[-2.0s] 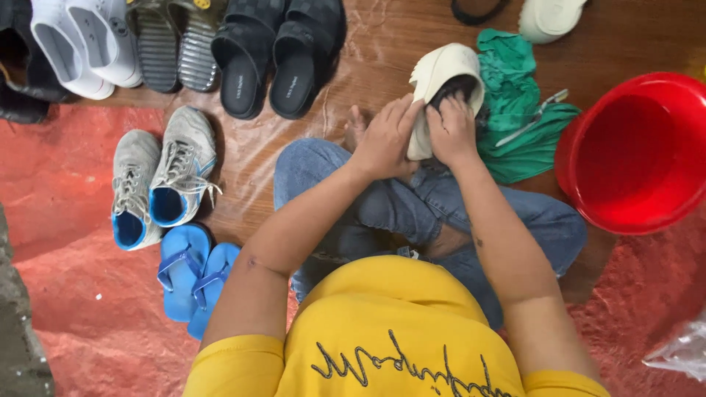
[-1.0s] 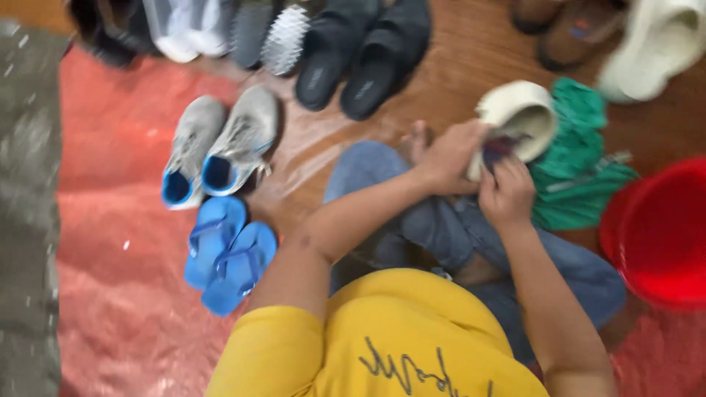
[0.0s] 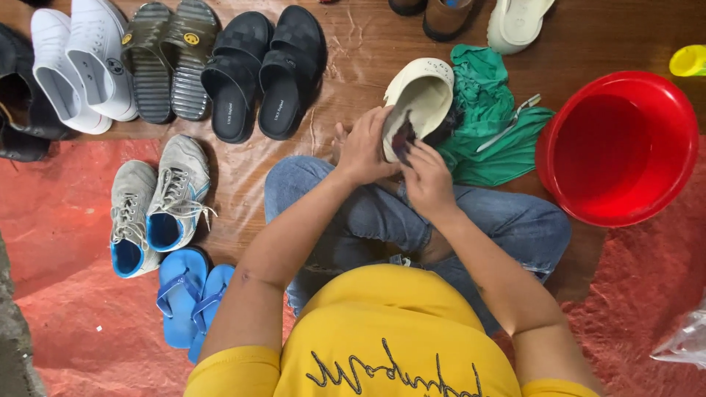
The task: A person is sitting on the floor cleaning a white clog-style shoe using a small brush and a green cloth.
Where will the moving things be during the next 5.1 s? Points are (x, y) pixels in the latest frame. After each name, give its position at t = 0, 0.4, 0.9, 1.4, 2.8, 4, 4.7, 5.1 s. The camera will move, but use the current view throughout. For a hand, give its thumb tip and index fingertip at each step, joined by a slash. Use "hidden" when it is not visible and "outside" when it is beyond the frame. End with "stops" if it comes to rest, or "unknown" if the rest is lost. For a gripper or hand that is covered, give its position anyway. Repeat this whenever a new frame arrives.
cream platform clog: (419, 101) (401, 93) (416, 114) (416, 97) (395, 103) (410, 107) (395, 107) (407, 103)
dark patterned rag: (406, 137) (443, 159) (453, 101) (426, 154) (415, 105) (433, 156) (423, 112) (405, 151)
left hand: (397, 175)/(391, 107) (393, 121)/(361, 96) (414, 169)/(395, 107) (408, 133)/(376, 95) (382, 146)/(384, 113) (388, 150)/(382, 114) (387, 151)/(382, 116) (384, 145)/(377, 112)
right hand: (402, 162)/(400, 159) (478, 156)/(467, 162) (423, 121)/(446, 97) (428, 169)/(423, 159) (396, 122)/(412, 110) (432, 160)/(442, 152) (416, 100)/(420, 92) (395, 162)/(396, 149)

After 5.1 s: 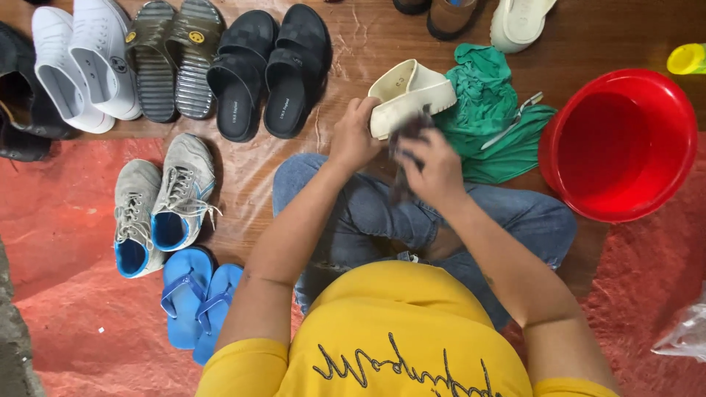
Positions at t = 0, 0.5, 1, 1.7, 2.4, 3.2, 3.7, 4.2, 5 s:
cream platform clog: (409, 97) (408, 105) (420, 110) (421, 109) (418, 111) (419, 113) (419, 102) (467, 103) (415, 117)
dark patterned rag: (408, 146) (432, 122) (460, 114) (466, 140) (461, 113) (456, 114) (448, 159) (527, 163) (455, 136)
left hand: (386, 140)/(379, 106) (391, 153)/(392, 113) (386, 158)/(395, 117) (384, 156)/(393, 115) (387, 158)/(394, 117) (386, 159)/(396, 120) (396, 142)/(386, 104) (399, 129)/(384, 87) (408, 152)/(396, 98)
right hand: (398, 158)/(399, 144) (426, 122)/(432, 103) (459, 106)/(464, 104) (474, 127)/(486, 120) (459, 111)/(465, 102) (450, 117)/(459, 106) (454, 140)/(457, 139) (531, 148)/(549, 111) (441, 154)/(445, 112)

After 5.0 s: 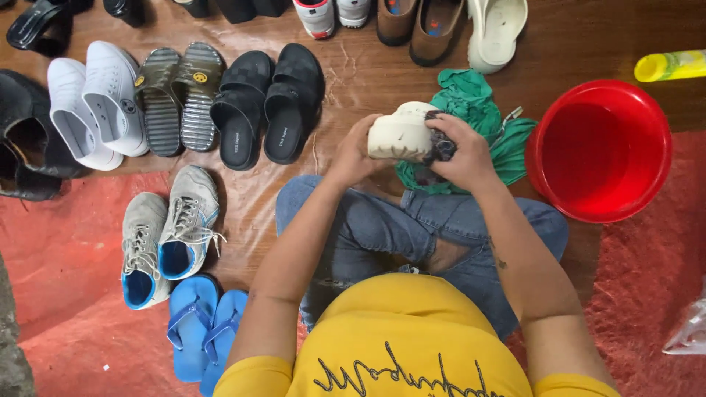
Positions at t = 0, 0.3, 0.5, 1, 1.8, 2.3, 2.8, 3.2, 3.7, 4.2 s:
cream platform clog: (402, 132) (401, 127) (384, 114) (393, 134) (385, 133) (380, 132) (365, 125) (378, 128) (367, 127) (369, 137)
dark patterned rag: (438, 146) (472, 130) (399, 120) (420, 127) (418, 135) (413, 157) (396, 134) (412, 157) (396, 148) (405, 129)
left hand: (398, 165)/(382, 117) (398, 162)/(379, 117) (397, 167)/(381, 124) (395, 171)/(385, 124) (386, 163)/(375, 113) (374, 132)/(346, 110) (375, 130)/(346, 107) (374, 132)/(347, 107) (374, 128)/(346, 106) (383, 154)/(359, 112)
right hand: (428, 163)/(426, 124) (467, 123)/(486, 89) (376, 169)/(380, 138) (413, 102)/(418, 104) (404, 142)/(410, 119) (421, 142)/(420, 137) (391, 148)/(388, 128) (414, 144)/(411, 138) (389, 159)/(386, 146) (416, 135)/(417, 127)

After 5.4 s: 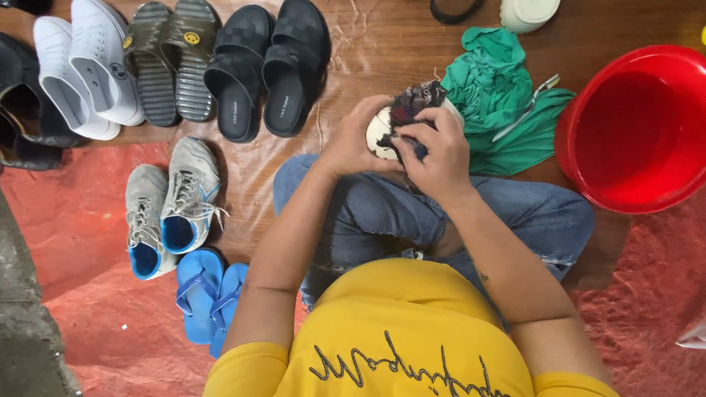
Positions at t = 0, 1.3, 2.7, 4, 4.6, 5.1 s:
cream platform clog: (388, 130) (409, 121) (408, 119) (403, 120) (408, 122) (413, 123)
dark patterned rag: (413, 115) (444, 146) (438, 149) (440, 127) (442, 152) (445, 161)
left hand: (399, 171)/(393, 101) (400, 160)/(381, 91) (402, 156)/(383, 90) (402, 158)/(384, 90) (399, 159)/(382, 92) (405, 162)/(386, 94)
right hand: (394, 137)/(399, 133) (445, 137)/(448, 135) (437, 134)/(434, 133) (429, 142)/(432, 138) (447, 137)/(448, 133) (454, 149)/(452, 148)

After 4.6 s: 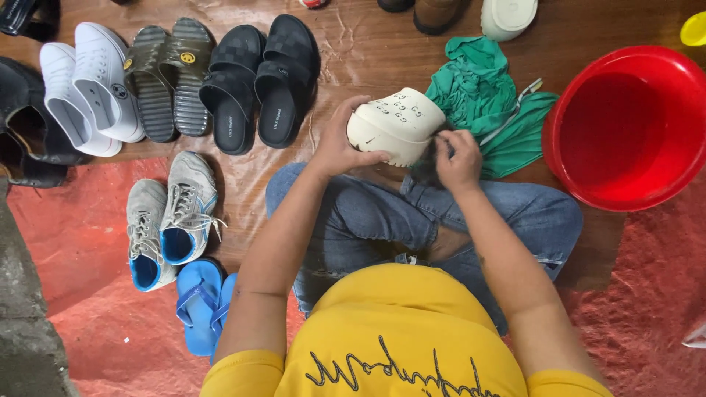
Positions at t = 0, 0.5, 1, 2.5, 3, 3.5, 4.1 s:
dark patterned rag: (432, 154) (438, 163) (434, 168) (417, 142) (437, 131) (437, 154) (437, 148)
left hand: (389, 163)/(368, 99) (394, 166)/(372, 100) (395, 171)/(378, 107) (392, 170)/(378, 105) (391, 169)/(373, 105) (391, 166)/(371, 103) (383, 127)/(349, 105)
right hand: (437, 140)/(438, 136) (446, 151)/(445, 150) (446, 144)/(445, 145) (411, 147)/(408, 147) (413, 152)/(421, 142) (438, 141)/(439, 139) (444, 129)/(448, 121)

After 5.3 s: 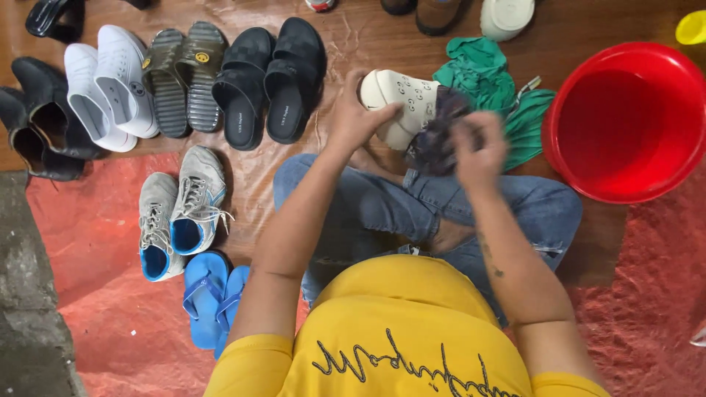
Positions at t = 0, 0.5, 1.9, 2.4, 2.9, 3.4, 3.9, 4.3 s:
cream platform clog: (402, 107) (394, 109) (388, 115) (393, 123) (392, 125) (383, 124) (391, 124) (400, 123)
dark patterned rag: (439, 135) (413, 96) (399, 118) (432, 142) (435, 136) (413, 117) (433, 122) (450, 153)
left hand: (397, 110)/(370, 75) (393, 141)/(394, 80) (384, 137)/(373, 89) (387, 138)/(368, 89) (388, 142)/(367, 91) (381, 137)/(363, 91) stops
right hand: (455, 126)/(463, 122) (398, 124)/(407, 114) (388, 137)/(390, 124) (439, 131)/(434, 122) (436, 134)/(432, 128) (407, 127)/(408, 121) (428, 132)/(430, 127) (458, 133)/(460, 129)

